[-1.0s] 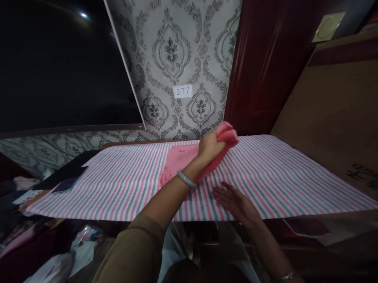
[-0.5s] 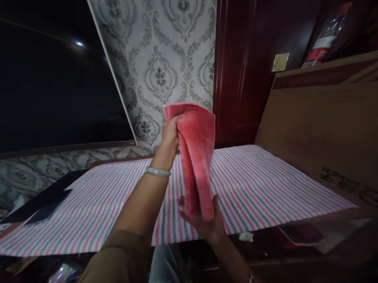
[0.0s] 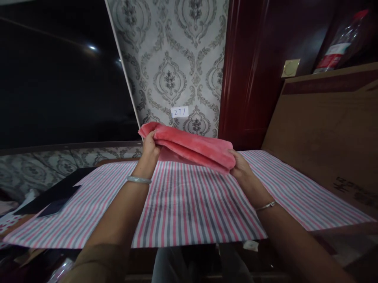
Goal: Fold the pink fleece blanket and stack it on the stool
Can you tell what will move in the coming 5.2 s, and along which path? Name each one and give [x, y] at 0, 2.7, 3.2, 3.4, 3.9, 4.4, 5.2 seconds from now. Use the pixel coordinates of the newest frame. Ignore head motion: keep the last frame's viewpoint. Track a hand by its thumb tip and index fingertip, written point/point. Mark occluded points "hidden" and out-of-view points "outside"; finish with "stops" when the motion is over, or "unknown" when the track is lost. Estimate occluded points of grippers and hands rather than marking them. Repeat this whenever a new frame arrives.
pink fleece blanket: [190, 146] [193, 196] [190, 193] stops
left hand: [157, 129]/[154, 129] [156, 192]/[154, 198] [140, 183]/[142, 188] [165, 203]/[169, 194] [183, 227]/[185, 210] [183, 226]/[185, 209] [223, 237]/[222, 211]
right hand: [222, 150]/[221, 145] [223, 181]/[223, 180] [224, 175]/[224, 171] [201, 185]/[194, 180] [181, 197]/[173, 185] [183, 174]/[181, 168] [200, 181]/[196, 172]

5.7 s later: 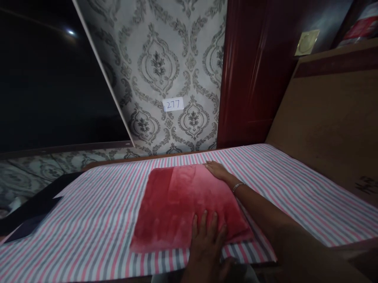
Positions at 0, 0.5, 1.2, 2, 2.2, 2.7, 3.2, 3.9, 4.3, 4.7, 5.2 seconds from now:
left hand: [228, 257]/[225, 225] [193, 247]/[194, 222] [181, 250]/[181, 230] [181, 248]/[179, 230] [182, 249]/[179, 231] [177, 253]/[176, 229] [162, 221]/[170, 202] [166, 174]/[166, 171] [179, 178]/[182, 171] [196, 189]/[201, 176] [187, 168]/[187, 166]
right hand: [205, 165]/[203, 164] [173, 191]/[166, 181] [153, 187]/[149, 180] [164, 168]/[164, 171] [163, 164]/[160, 163] [178, 210]/[171, 196] [155, 265]/[143, 246] [153, 261]/[139, 238] [163, 253]/[150, 233] [177, 257]/[163, 234] [177, 253]/[163, 229]

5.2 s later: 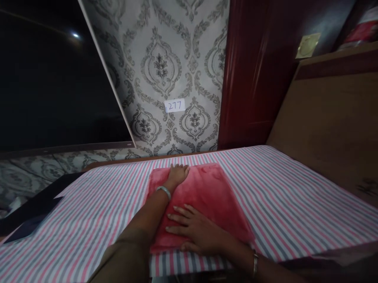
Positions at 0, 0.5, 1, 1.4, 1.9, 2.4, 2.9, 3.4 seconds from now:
left hand: [189, 168]/[189, 166] [223, 191]/[231, 183] [220, 171]/[222, 165] [216, 164]/[216, 162] [180, 199]/[182, 186] [148, 206]/[144, 197] [156, 211]/[153, 198] [153, 214]/[151, 203]
right hand: [179, 254]/[165, 229] [204, 224]/[194, 215] [207, 227]/[196, 214] [207, 225]/[196, 214] [208, 225]/[197, 213] [248, 198]/[245, 189] [236, 201]/[231, 196] [239, 207]/[236, 192]

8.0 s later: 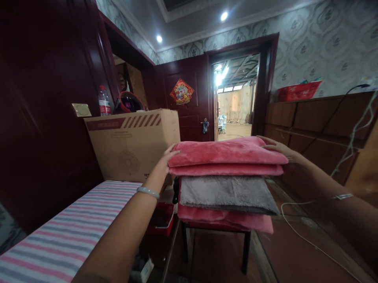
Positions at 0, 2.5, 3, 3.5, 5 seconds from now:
pink fleece blanket: [226, 156] [228, 168] [228, 168] [230, 168] [199, 185]
left hand: [181, 151]/[178, 141] [187, 156]/[186, 156] [185, 154]/[184, 156] [188, 157]/[185, 151] outside
right hand: [258, 146]/[254, 139] [245, 144]/[242, 136] [245, 143]/[246, 138] [244, 142]/[243, 139] outside

